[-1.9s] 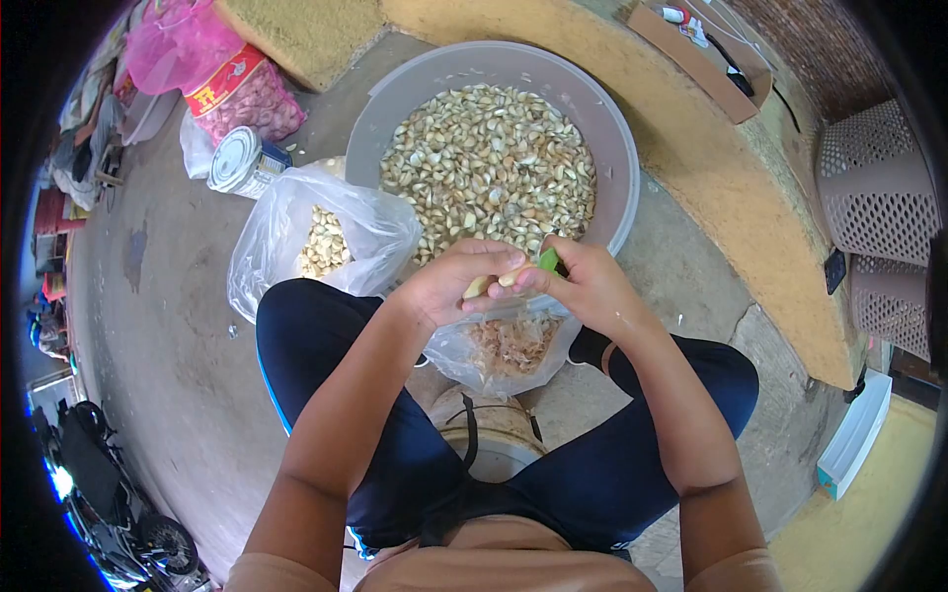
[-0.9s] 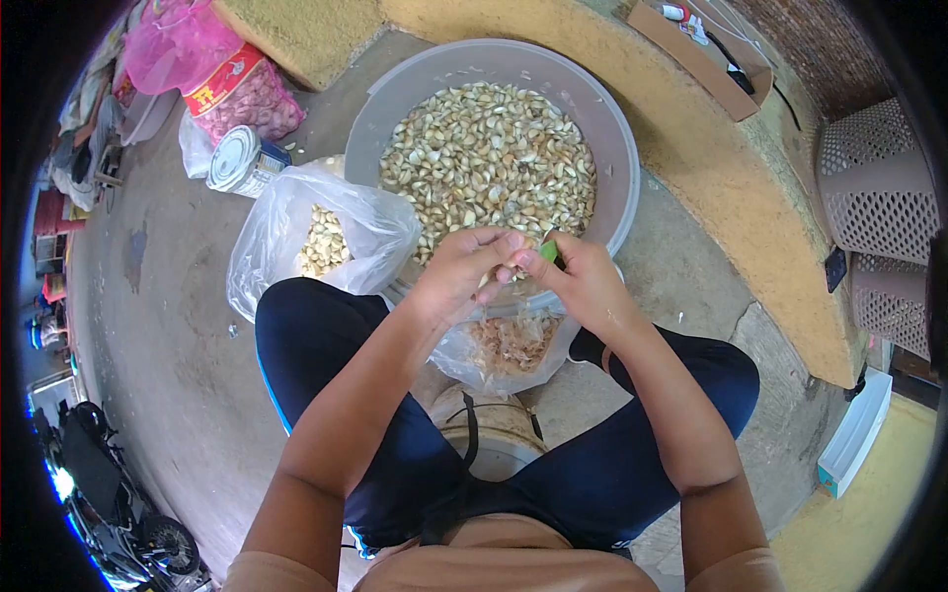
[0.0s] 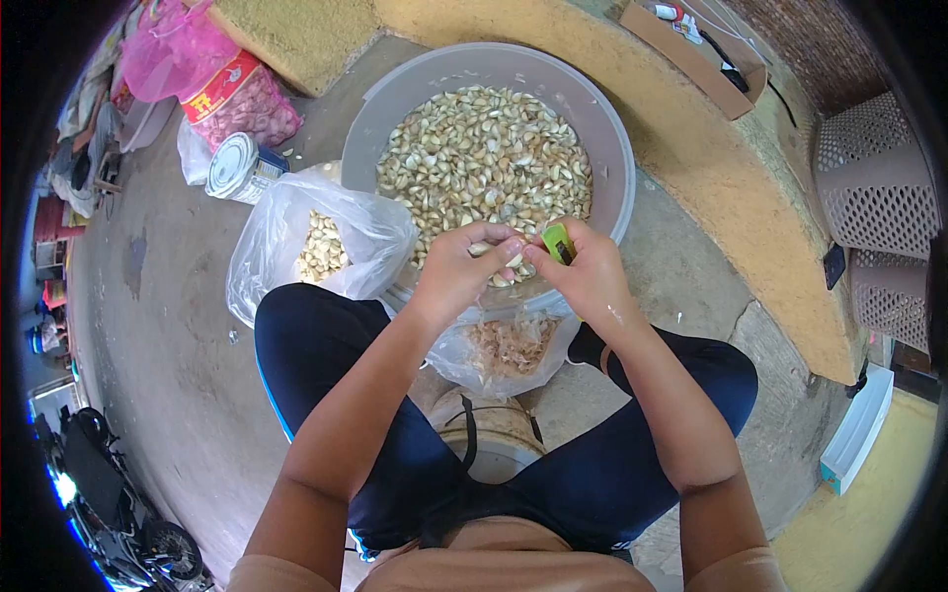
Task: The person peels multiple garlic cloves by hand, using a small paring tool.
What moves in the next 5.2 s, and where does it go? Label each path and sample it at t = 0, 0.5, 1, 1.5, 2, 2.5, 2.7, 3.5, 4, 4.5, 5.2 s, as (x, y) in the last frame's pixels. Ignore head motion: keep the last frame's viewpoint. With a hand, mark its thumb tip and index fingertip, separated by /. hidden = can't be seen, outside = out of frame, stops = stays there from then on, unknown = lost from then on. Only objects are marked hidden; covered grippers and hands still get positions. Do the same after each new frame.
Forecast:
green and yellow paring knife: (563, 252) (560, 250) (559, 266) (562, 287) (527, 343) (562, 299) (565, 294) (564, 290) (565, 286) (561, 290) (577, 279)
single garlic clove: (517, 256) (516, 252) (515, 252) (500, 230) (518, 240) (527, 249) (530, 241) (526, 238) (528, 240) (520, 242) (542, 241)
small handful of garlic cloves: (480, 249) (482, 249) (479, 248) (470, 269) hidden hidden hidden (473, 241) (471, 243) (472, 242) (480, 249)
left hand: (515, 243)/(517, 241) (519, 249)/(516, 241) (516, 241)/(515, 232) (488, 221)/(505, 217) (504, 231)/(522, 226) (523, 242)/(533, 237) (515, 237)/(517, 223) (507, 236)/(510, 236) (507, 237)/(507, 237) (502, 239)/(503, 241) (514, 257)/(515, 242)
right hand: (530, 253)/(547, 246) (529, 250)/(546, 245) (525, 254)/(537, 257) (519, 271)/(526, 274) (542, 354)/(535, 341) (537, 246)/(522, 252) (536, 244)/(531, 250) (528, 244)/(527, 239) (524, 248)/(528, 241) (520, 250)/(520, 246) (536, 248)/(535, 240)

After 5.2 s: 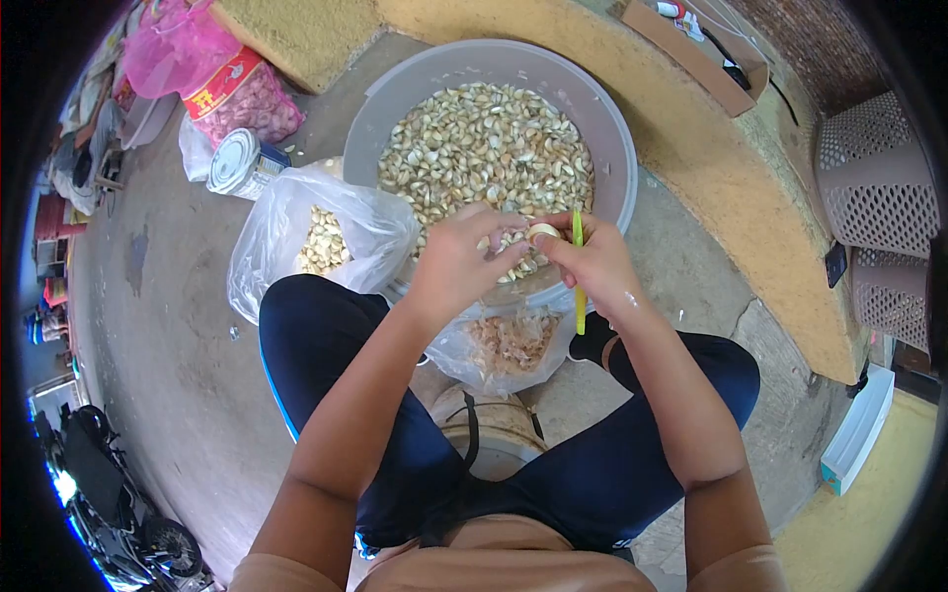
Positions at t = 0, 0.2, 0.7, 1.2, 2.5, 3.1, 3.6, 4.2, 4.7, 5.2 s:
green and yellow paring knife: (579, 272) (583, 277) (576, 281) (582, 275) (567, 282) (569, 277) (570, 280) (564, 282) (558, 287) (575, 280)
single garlic clove: (544, 234) (544, 243) (536, 247) (536, 238) (529, 238) (525, 228) (526, 234) (521, 238) (518, 242) (529, 243)
left hand: (516, 250)/(517, 235) (518, 258)/(521, 245) (514, 264)/(513, 255) (516, 242)/(515, 234) (515, 247)/(516, 239) (507, 232)/(505, 225) (506, 232)/(507, 218) (507, 234)/(504, 234) (503, 234)/(507, 234) (523, 239)/(523, 255)
right hand: (538, 241)/(537, 233) (537, 250)/(535, 243) (532, 255)/(523, 245) (548, 240)/(535, 228) (536, 233)/(538, 228) (532, 236)/(530, 224) (539, 232)/(530, 231) (530, 239)/(524, 233) (528, 240)/(518, 237) (548, 222)/(534, 228)

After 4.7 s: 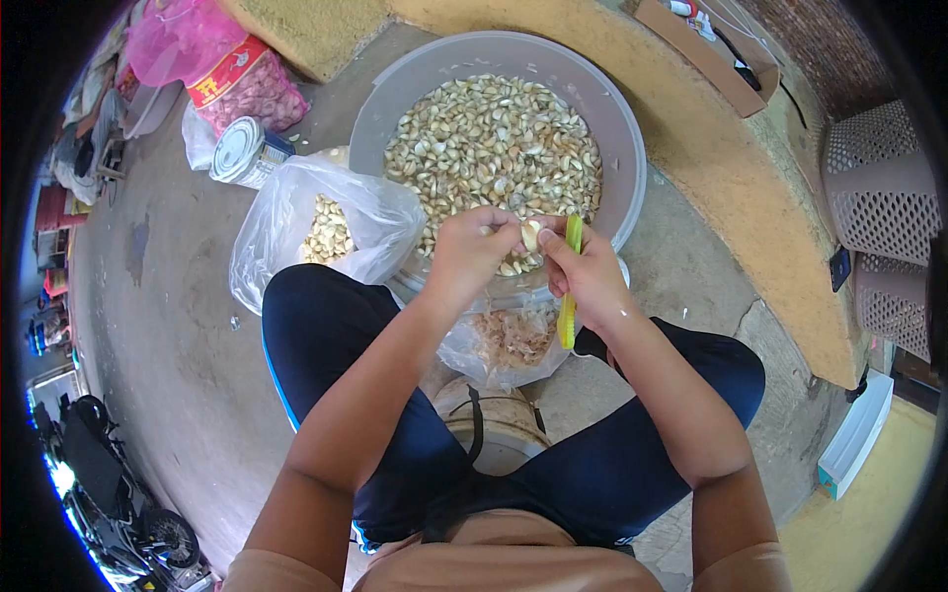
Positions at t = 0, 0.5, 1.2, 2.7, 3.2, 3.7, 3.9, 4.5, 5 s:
green and yellow paring knife: (570, 281) (589, 275) (587, 263) (596, 261) (600, 263) (583, 277) (552, 288) (546, 321) (597, 280)
single garlic clove: (530, 235) (543, 236) (545, 251) (544, 217) (550, 218) (537, 207) (533, 208) (538, 242) (544, 249)
small handful of garlic cloves: hidden hidden hidden (495, 229) (502, 234) (505, 248) (506, 254) (509, 271) (512, 275)
left hand: (516, 227)/(519, 227) (537, 232)/(535, 248) (529, 242)/(546, 250) (535, 220)/(540, 219) (548, 232)/(542, 230) (529, 218)/(533, 222) (526, 217)/(533, 223) (525, 240)/(552, 259) (532, 243)/(546, 265)
right hand: (541, 233)/(531, 230) (564, 216)/(548, 221) (546, 276)/(563, 263) (552, 238)/(564, 220) (564, 231)/(569, 234) (545, 251)/(551, 255) (550, 304)/(555, 290) (555, 336)/(556, 320) (559, 254)/(556, 240)

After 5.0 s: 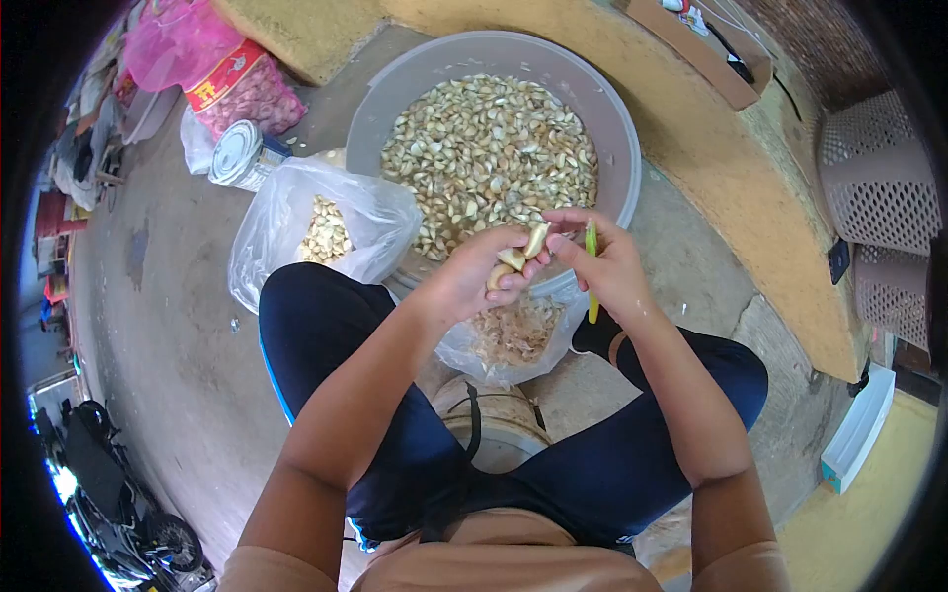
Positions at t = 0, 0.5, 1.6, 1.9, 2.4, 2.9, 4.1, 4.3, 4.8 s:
green and yellow paring knife: (591, 271) (571, 252) (566, 246) (561, 252) (575, 238) (587, 236) (578, 242) (576, 241) (592, 258)
single garlic clove: (536, 240) (529, 233) (529, 217) (527, 226) (519, 214) (531, 215) (535, 225) (536, 229) (529, 215)
small handful of garlic cloves: (505, 266) (503, 266) (500, 260) (498, 252) (495, 240) (493, 227) (501, 240) (506, 244) (490, 228)
left hand: (525, 234)/(539, 257) (520, 229)/(533, 254) (517, 218)/(531, 234) (523, 221)/(531, 236) (510, 208)/(527, 208) (531, 224)/(535, 214) (537, 236)/(538, 220) (539, 242)/(542, 218) (529, 227)/(529, 203)
right hand: (551, 245)/(549, 232) (544, 251)/(550, 234) (545, 250)/(551, 227) (544, 257)/(548, 233) (550, 241)/(558, 220) (547, 231)/(553, 215) (550, 238)/(561, 220) (552, 236)/(562, 217) (565, 214)/(562, 214)

